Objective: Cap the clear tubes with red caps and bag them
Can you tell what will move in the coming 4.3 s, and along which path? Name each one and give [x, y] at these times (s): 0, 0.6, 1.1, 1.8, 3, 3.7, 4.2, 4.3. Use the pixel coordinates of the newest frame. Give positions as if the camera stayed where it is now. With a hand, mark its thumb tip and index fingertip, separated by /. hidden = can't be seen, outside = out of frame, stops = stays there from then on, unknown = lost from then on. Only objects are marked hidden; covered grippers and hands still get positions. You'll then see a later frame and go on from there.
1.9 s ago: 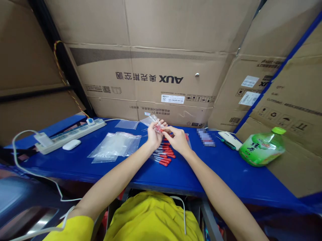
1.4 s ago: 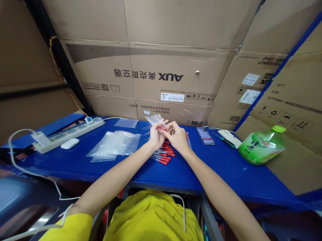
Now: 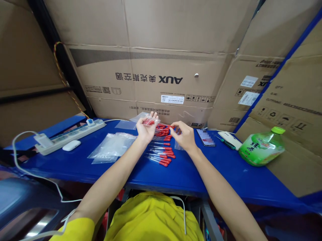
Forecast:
clear zip bag: [143, 120] [154, 121] [155, 121] [157, 122] [159, 122] [164, 126] [176, 126] [178, 126]
left hand: [148, 119]/[148, 113] [162, 126]/[160, 114] [162, 126]/[163, 115] [162, 127]/[167, 116] [163, 128]/[170, 120] [166, 126]/[172, 124] [169, 120]/[174, 131] [173, 125]/[170, 126]
right hand: [172, 128]/[170, 129] [170, 129]/[168, 126] [169, 128]/[169, 126] [168, 129]/[172, 129] [172, 126]/[174, 128] [174, 125]/[177, 127] [183, 120]/[187, 123] [185, 119]/[189, 122]

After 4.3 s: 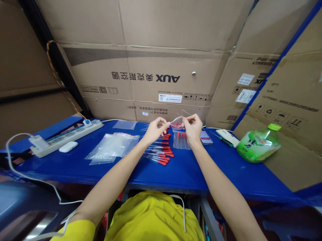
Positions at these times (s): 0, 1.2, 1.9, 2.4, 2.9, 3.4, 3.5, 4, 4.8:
clear zip bag: [176, 125] [164, 133] [165, 134] [165, 134] [165, 132] [164, 133] [163, 133] [163, 133] [166, 132]
left hand: [171, 124]/[168, 125] [166, 120]/[166, 123] [168, 122]/[167, 125] [168, 122]/[167, 124] [168, 121]/[166, 124] [169, 122]/[168, 124] [168, 121]/[166, 124] [169, 122]/[167, 125] [164, 117]/[164, 123]
right hand: [183, 118]/[187, 121] [170, 125]/[171, 127] [169, 125]/[170, 128] [169, 125]/[170, 128] [170, 124]/[171, 127] [170, 123]/[171, 126] [171, 123]/[172, 125] stops

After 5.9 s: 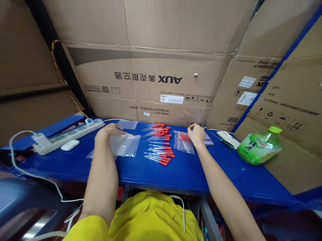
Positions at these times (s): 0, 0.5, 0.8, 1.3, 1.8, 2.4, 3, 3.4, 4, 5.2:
clear zip bag: [127, 145] [135, 139] [143, 133] [155, 128] [156, 130] [161, 131] [166, 123] [163, 125] [161, 121] [147, 124]
right hand: [190, 129]/[190, 128] [181, 128]/[179, 128] [168, 127]/[166, 126] [163, 126]/[163, 127] [163, 128]/[163, 130] [168, 129]/[169, 131] [174, 128]/[172, 125] [167, 128]/[168, 124] [176, 124]/[174, 126] [164, 135]/[166, 136]

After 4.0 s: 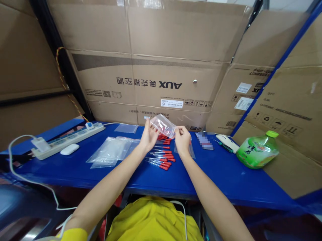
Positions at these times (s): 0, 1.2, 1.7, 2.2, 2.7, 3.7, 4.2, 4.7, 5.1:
clear zip bag: [163, 126] [150, 129] [141, 127] [147, 127] [153, 129] [145, 130] [138, 128] [150, 130] [152, 130]
clear tube with red cap: hidden [161, 138] [162, 141] [158, 133] [156, 131] [148, 130] [141, 128] hidden hidden
clear tube with red cap: hidden hidden hidden hidden hidden [162, 143] [163, 128] [158, 135] [157, 133]
left hand: [151, 117]/[157, 119] [152, 122]/[154, 125] [139, 120]/[144, 122] [148, 121]/[151, 121] [160, 130]/[159, 125] [148, 125]/[149, 125] [140, 123]/[143, 121] [153, 126]/[155, 124] [158, 131]/[161, 125]
right hand: [176, 128]/[174, 130] [164, 139]/[167, 140] [170, 142]/[168, 141] [165, 136]/[165, 136] [164, 135]/[162, 135] [169, 144]/[168, 143] [173, 133]/[172, 132] [161, 138]/[160, 137] [163, 136]/[161, 135]

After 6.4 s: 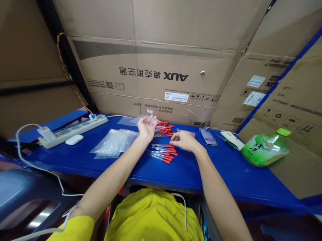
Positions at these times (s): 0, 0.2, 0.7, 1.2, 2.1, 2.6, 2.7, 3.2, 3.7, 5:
clear zip bag: [143, 121] [142, 121] [143, 121] [156, 122] [160, 123] [155, 122] [155, 121] [147, 117] [148, 119] [153, 120]
clear tube with red cap: [163, 145] [162, 144] [166, 123] [165, 125] [163, 125] hidden hidden hidden hidden hidden
clear tube with red cap: hidden hidden hidden hidden hidden [165, 145] [165, 145] [166, 127] [158, 127] hidden
left hand: [147, 118]/[148, 115] [145, 117]/[147, 115] [144, 116]/[148, 113] [160, 124]/[164, 115] [164, 126]/[169, 117] [158, 122]/[162, 115] [158, 121]/[162, 114] [149, 117]/[151, 107] [149, 118]/[150, 108] [157, 123]/[158, 111]
right hand: [172, 144]/[171, 144] [173, 145]/[172, 145] [177, 126]/[175, 126] [171, 126]/[173, 127] [171, 128]/[172, 127] [171, 138]/[172, 138] [171, 144]/[172, 145] [173, 131]/[173, 130] [166, 132]/[165, 130] [168, 135]/[169, 137]

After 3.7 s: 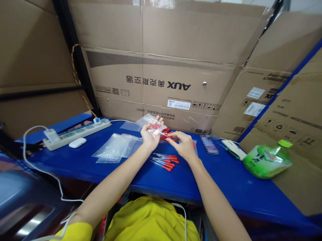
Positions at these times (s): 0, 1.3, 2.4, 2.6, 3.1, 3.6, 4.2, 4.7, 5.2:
clear zip bag: [151, 125] [156, 126] [146, 123] [150, 124] [152, 125] [157, 126] [163, 127] [158, 124] [165, 126]
clear tube with red cap: hidden hidden [172, 132] [170, 131] [162, 134] [159, 132] [165, 131] hidden hidden
left hand: [152, 124]/[153, 114] [160, 129]/[161, 117] [147, 122]/[149, 114] [152, 124]/[154, 115] [153, 124]/[156, 115] [159, 127]/[166, 118] [168, 134]/[172, 121] [162, 125]/[164, 116] [173, 130]/[175, 127]
right hand: [168, 139]/[168, 137] [170, 142]/[171, 144] [179, 136]/[178, 136] [177, 136]/[176, 136] [170, 139]/[169, 139] [165, 139]/[163, 136] [170, 136]/[174, 135] [175, 132]/[178, 128] [176, 130]/[179, 131]

